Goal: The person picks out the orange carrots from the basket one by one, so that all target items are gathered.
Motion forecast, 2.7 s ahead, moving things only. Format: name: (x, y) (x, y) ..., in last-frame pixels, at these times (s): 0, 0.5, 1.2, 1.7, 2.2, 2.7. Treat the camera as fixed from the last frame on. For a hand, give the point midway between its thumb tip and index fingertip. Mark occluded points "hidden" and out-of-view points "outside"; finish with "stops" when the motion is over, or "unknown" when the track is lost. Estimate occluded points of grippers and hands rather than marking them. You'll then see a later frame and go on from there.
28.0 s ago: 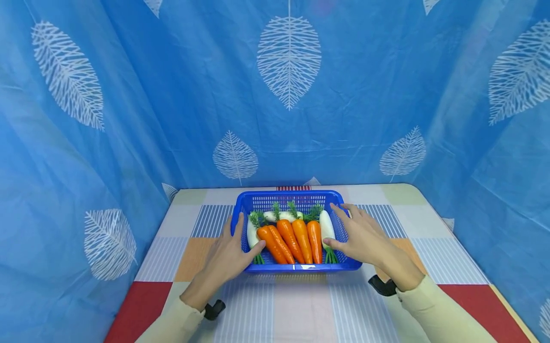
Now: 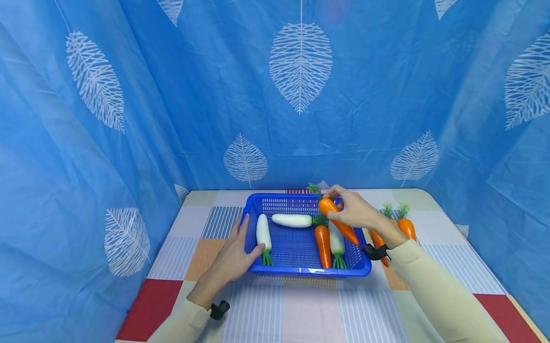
orange carrot: (338, 220) (364, 219) (407, 227) (424, 233) (427, 238) (425, 241)
right hand: (328, 208) (355, 205) (404, 212) (424, 217) (428, 224) (427, 228)

